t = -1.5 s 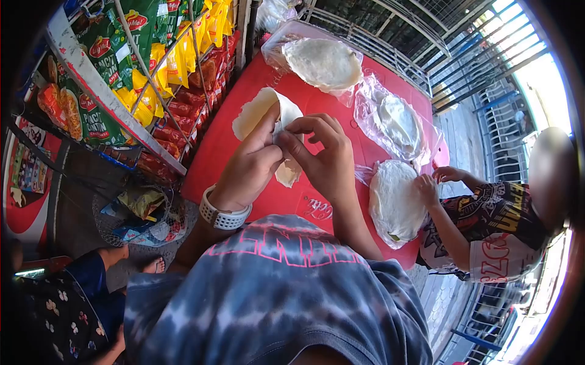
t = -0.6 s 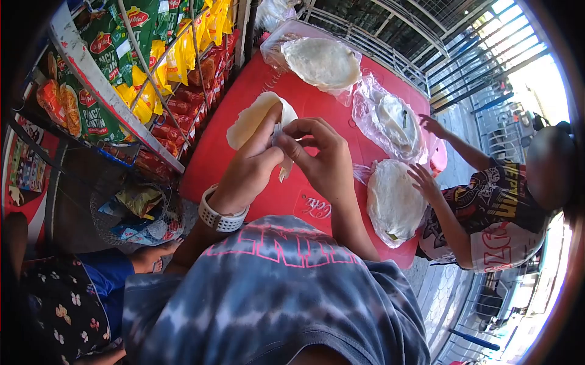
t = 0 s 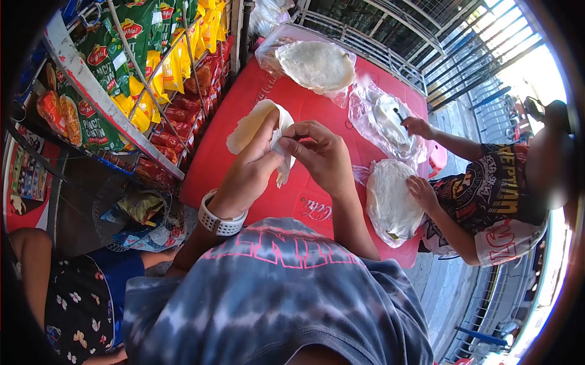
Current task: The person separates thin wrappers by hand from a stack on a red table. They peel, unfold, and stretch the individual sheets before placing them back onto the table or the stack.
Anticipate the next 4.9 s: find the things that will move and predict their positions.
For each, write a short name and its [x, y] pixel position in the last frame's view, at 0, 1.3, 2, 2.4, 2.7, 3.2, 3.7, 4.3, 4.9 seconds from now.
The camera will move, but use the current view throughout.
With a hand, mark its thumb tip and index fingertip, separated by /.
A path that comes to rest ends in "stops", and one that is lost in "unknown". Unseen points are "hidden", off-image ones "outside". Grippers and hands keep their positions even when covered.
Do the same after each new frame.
thin translucent white wrapper: [260, 128] [282, 121] [293, 132] [293, 142] [287, 135] [297, 140] [294, 150] [302, 141] [295, 135]
thin round cream wrapper: [261, 128] [284, 123] [295, 132] [294, 144] [289, 137] [300, 145] [296, 152] [303, 145] [299, 139]
left hand: [279, 152]/[276, 109] [283, 137]/[287, 105] [289, 131]/[297, 129] [289, 129]/[295, 124] [289, 132]/[296, 128] [272, 125]/[281, 121] [284, 121]/[284, 121] [299, 121]/[298, 107] [275, 112]/[280, 112]
right hand: [285, 142]/[285, 135] [293, 134]/[302, 115] [313, 120]/[313, 114] [304, 138]/[310, 126] [302, 139]/[311, 129] [325, 118]/[319, 119] [324, 121]/[317, 121] [315, 108]/[303, 99] [329, 107]/[319, 107]

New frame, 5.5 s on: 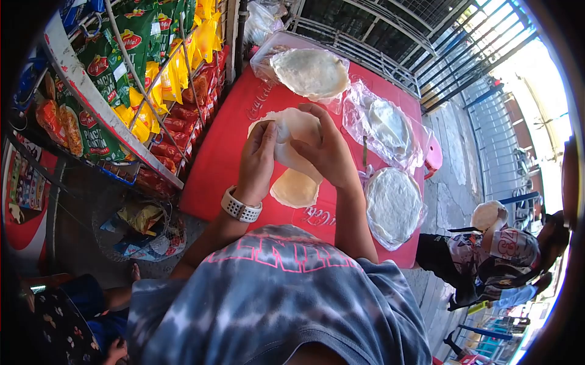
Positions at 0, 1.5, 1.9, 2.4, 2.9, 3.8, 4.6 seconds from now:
thin translucent white wrapper: [291, 146] [296, 159] [306, 152] [304, 161] [306, 171] [309, 156] [295, 151]
thin round cream wrapper: [293, 151] [300, 162] [310, 156] [307, 165] [308, 175] [312, 158] [298, 153]
left hand: [271, 125]/[282, 122] [297, 134]/[296, 133] [299, 134]/[294, 131] [305, 130]/[301, 134] [305, 139]/[305, 140] [305, 132]/[303, 135] [289, 120]/[294, 123]
right hand: [293, 142]/[303, 108] [302, 138]/[306, 130] [324, 124]/[327, 119] [321, 141]/[313, 136] [303, 154]/[317, 146] [320, 135]/[321, 127] [295, 134]/[299, 116]

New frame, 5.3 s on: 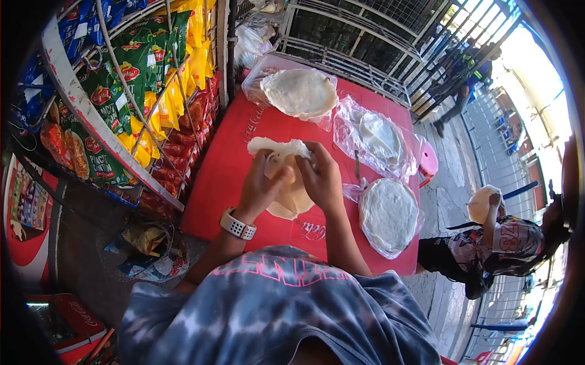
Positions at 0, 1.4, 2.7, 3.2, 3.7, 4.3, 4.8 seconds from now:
thin translucent white wrapper: [285, 175] [289, 171] [297, 167] [292, 155] [300, 170] [288, 154] [281, 178]
thin round cream wrapper: [289, 179] [292, 171] [300, 168] [302, 155] [303, 170] [300, 155] [286, 178]
left hand: [284, 162]/[277, 152] [287, 148]/[286, 142] [296, 159]/[288, 143] [275, 144]/[270, 141] [299, 153]/[290, 149] [270, 142]/[264, 143] [281, 153]/[275, 148]
right hand: [299, 161]/[301, 145] [307, 152]/[309, 135] [303, 153]/[301, 131] [324, 144]/[321, 144] [321, 142]/[316, 130] [320, 145]/[323, 142] [290, 161]/[300, 144]

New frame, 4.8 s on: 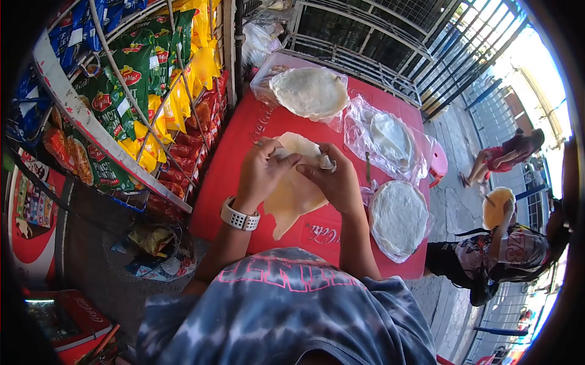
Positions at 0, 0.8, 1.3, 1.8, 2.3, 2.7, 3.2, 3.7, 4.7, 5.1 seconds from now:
thin translucent white wrapper: [291, 184] [285, 186] [283, 165] [288, 159] [296, 168] [272, 148] [233, 146] [320, 192] [394, 149] [394, 140]
thin round cream wrapper: [296, 184] [298, 189] [307, 165] [310, 165] [317, 171] [371, 152] [437, 203] [341, 219] [435, 181] [439, 184]
left hand: [291, 159]/[285, 153] [290, 155]/[280, 149] [267, 136]/[273, 137] [276, 140]/[271, 134] [285, 140]/[279, 136] [229, 130]/[233, 129] [231, 122]/[240, 126] [343, 164]/[344, 167] [423, 94]/[421, 90] [337, 111]/[337, 111]
right hand: [300, 168]/[311, 149] [302, 168]/[309, 152] [329, 142]/[329, 141] [316, 144]/[326, 136] [333, 138]/[330, 136] [419, 145]/[412, 148] [470, 178]/[468, 169] [346, 189]/[354, 166] [452, 139]/[452, 136] [459, 168]/[460, 166]

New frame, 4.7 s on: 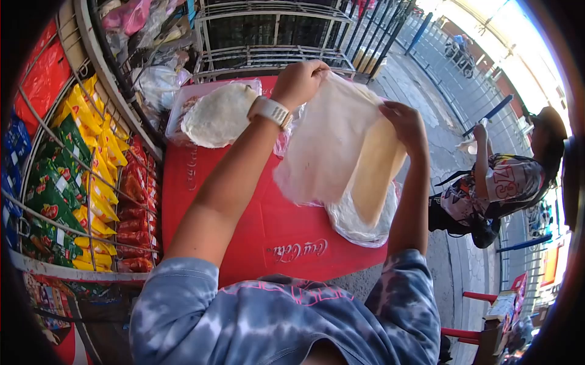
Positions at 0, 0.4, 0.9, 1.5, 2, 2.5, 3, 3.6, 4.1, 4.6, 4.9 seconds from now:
thin translucent white wrapper: [324, 141] [328, 126] stops
thin round cream wrapper: [379, 162] [386, 162] [355, 247] [337, 248] [248, 240] [235, 231] [231, 227] [244, 224] [245, 222] [242, 223] [241, 222]
clear plastic tub of filling topped with wrappers: [214, 113] [214, 113] [215, 114] [222, 139] [231, 216] stops
left hand: [326, 73]/[325, 68] [249, 129]/[250, 128] [186, 126]/[186, 130] [191, 160]/[187, 157] [210, 265]/[206, 259] [206, 256]/[192, 244] [205, 250]/[202, 241] [227, 256]/[225, 251] [278, 236]/[274, 230] [261, 230]/[264, 226] [268, 224]/[267, 221]
right hand: [383, 108]/[383, 103] [404, 136]/[405, 133] [384, 219]/[383, 210] [369, 212]/[370, 205] [271, 189]/[257, 162] [270, 204]/[281, 182] [257, 213]/[250, 183] [291, 230]/[298, 210] [291, 229]/[296, 218] [285, 223]/[284, 220] [281, 226]/[279, 221]

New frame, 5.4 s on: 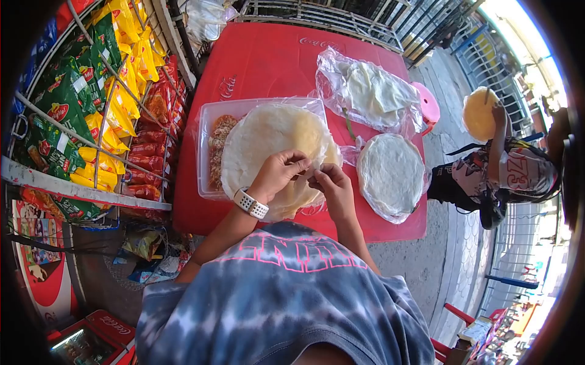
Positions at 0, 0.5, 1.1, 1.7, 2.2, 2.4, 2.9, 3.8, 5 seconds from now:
left hand: [309, 162]/[310, 163] [309, 161]/[305, 158] [273, 144]/[271, 145] [300, 166]/[297, 157] [306, 177]/[302, 172] [307, 178]/[305, 172] [292, 166]/[295, 167] [294, 173]/[293, 173] [221, 162]/[222, 153]
right hand: [319, 170]/[314, 168] [314, 170]/[310, 168] [327, 168]/[325, 167] [322, 171]/[319, 166] [321, 167]/[318, 166] [316, 170]/[314, 172] [321, 172]/[318, 172] [315, 179]/[314, 170] [316, 187]/[319, 172]

